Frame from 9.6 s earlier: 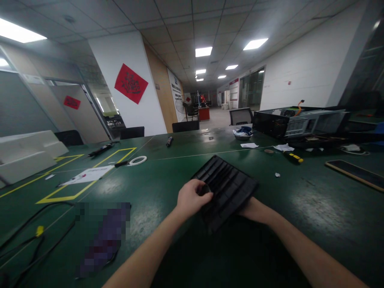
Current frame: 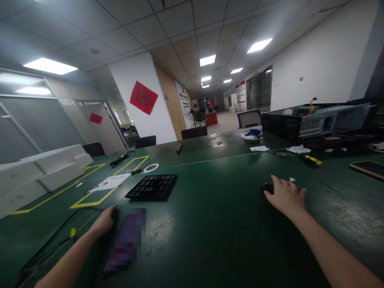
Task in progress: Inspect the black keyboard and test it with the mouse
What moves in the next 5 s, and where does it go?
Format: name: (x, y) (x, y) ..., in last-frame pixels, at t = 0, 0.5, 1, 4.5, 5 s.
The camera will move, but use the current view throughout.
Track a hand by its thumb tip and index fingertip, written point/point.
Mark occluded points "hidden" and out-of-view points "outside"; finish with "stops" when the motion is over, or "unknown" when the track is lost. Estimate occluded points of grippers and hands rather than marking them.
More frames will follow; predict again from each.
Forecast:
black keyboard: (152, 186) (152, 186) (154, 186) (248, 210) (247, 209)
black computer mouse: (269, 189) (268, 188) (245, 199) hidden hidden
right hand: (267, 189)/(272, 177) (268, 190)/(271, 180) (247, 204)/(242, 187) unknown

